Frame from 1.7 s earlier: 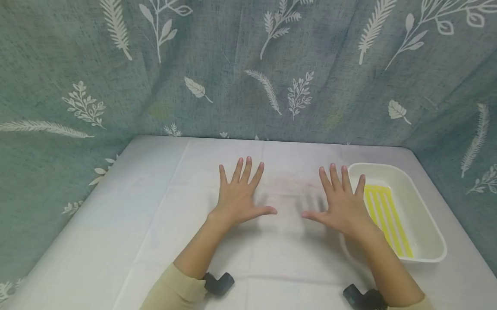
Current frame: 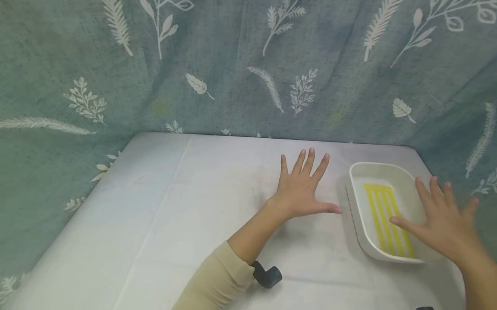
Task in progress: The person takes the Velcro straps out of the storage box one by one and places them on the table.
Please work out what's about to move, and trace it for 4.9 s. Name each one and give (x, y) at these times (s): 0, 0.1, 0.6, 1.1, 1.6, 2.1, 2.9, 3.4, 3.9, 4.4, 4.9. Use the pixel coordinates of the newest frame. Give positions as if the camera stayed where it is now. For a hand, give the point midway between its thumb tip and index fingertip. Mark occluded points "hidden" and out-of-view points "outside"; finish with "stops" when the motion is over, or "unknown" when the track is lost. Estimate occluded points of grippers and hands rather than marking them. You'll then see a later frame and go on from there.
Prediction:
white plastic storage box: (394, 213) (394, 213) (394, 213) (394, 213) (397, 212) (393, 212) (375, 209) (366, 208) (353, 207) (339, 206) (326, 205)
left hand: (324, 182) (326, 185) (345, 194) (358, 204) (359, 211) (353, 210) (336, 208) (326, 206) (313, 206) (300, 204) (287, 203)
right hand: (394, 197) (398, 198) (410, 210) (418, 217) (415, 221) (411, 220) (393, 217) (384, 216) (369, 216) (356, 215) (343, 215)

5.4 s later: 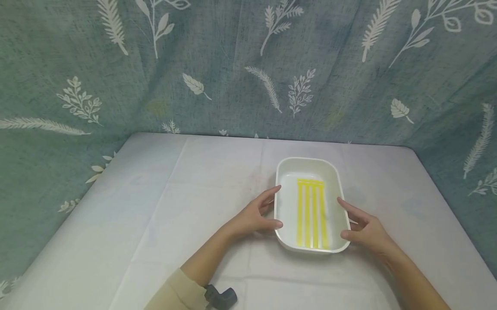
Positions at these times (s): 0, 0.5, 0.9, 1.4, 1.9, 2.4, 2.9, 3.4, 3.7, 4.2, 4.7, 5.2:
white plastic storage box: (311, 205) (297, 204) (289, 204) stops
yellow Velcro strap: (323, 214) (323, 214) (323, 214) (323, 214) (323, 214) (323, 214) (323, 214) (323, 214) (323, 214) (323, 214) (323, 214) (296, 211)
left hand: (271, 204) (258, 204) (250, 204) (248, 205) (246, 201) (242, 175) (269, 161) (289, 167) (295, 177) (293, 185) (291, 188) (294, 190)
right hand: (327, 215) (313, 214) (306, 214) stops

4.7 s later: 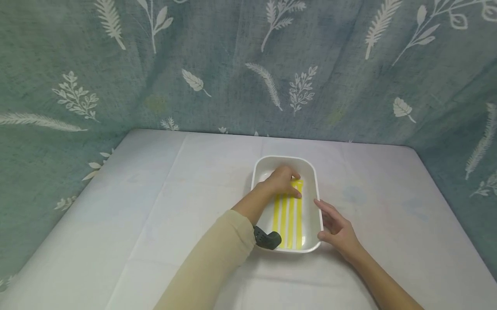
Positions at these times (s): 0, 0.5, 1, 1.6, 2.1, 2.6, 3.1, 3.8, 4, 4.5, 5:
yellow Velcro strap: (300, 214) (299, 214) (306, 209) (307, 198) (304, 187) (293, 176) (269, 171) (228, 186) (224, 195) (227, 204) (227, 200)
left hand: (290, 187) (294, 189) (300, 182) (301, 165) (298, 159) (285, 148) (261, 144) (224, 158) (220, 169) (224, 181) (225, 183)

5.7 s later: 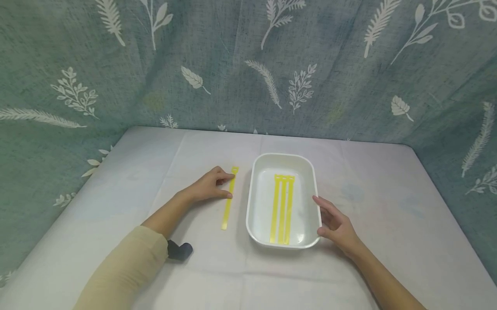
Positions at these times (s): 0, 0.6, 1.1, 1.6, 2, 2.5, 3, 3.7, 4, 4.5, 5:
yellow Velcro strap: (290, 209) (290, 209) (290, 209) (290, 209) (290, 209) (290, 209) (292, 209) (299, 189) (295, 184) (291, 179) (277, 168)
left hand: (225, 185) (231, 170) (253, 156) (281, 161) (283, 176) (283, 185) (287, 184) (292, 163) (292, 162) (289, 157) (275, 147)

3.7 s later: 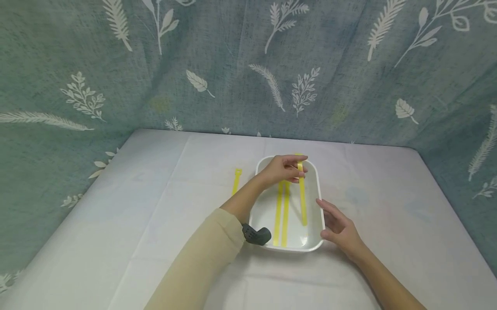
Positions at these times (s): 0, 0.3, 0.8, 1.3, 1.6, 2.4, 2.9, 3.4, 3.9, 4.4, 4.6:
yellow Velcro strap: (302, 191) (298, 187) (295, 181) (281, 170) (268, 169) (226, 192) (220, 194) (218, 198) stops
left hand: (296, 166) (295, 164) (293, 159) (278, 149) (267, 147) (227, 170) (218, 178) (216, 183) (218, 186) (222, 173) (227, 162)

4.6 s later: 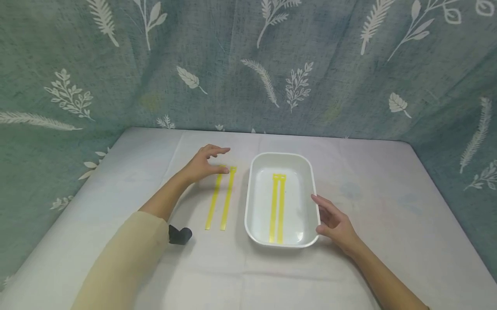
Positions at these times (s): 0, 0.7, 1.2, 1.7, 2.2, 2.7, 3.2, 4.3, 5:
yellow Velcro strap: (281, 208) (281, 208) (281, 208) (281, 208) (284, 209) (293, 210) (298, 210) (289, 187) (275, 178)
yellow Velcro strap: (273, 208) (273, 208) (273, 208) (273, 208) (277, 209) (286, 210) stops
left hand: (220, 160) (257, 150) (278, 160) (276, 178) (277, 186) (286, 187) (291, 189) (294, 165) (273, 158)

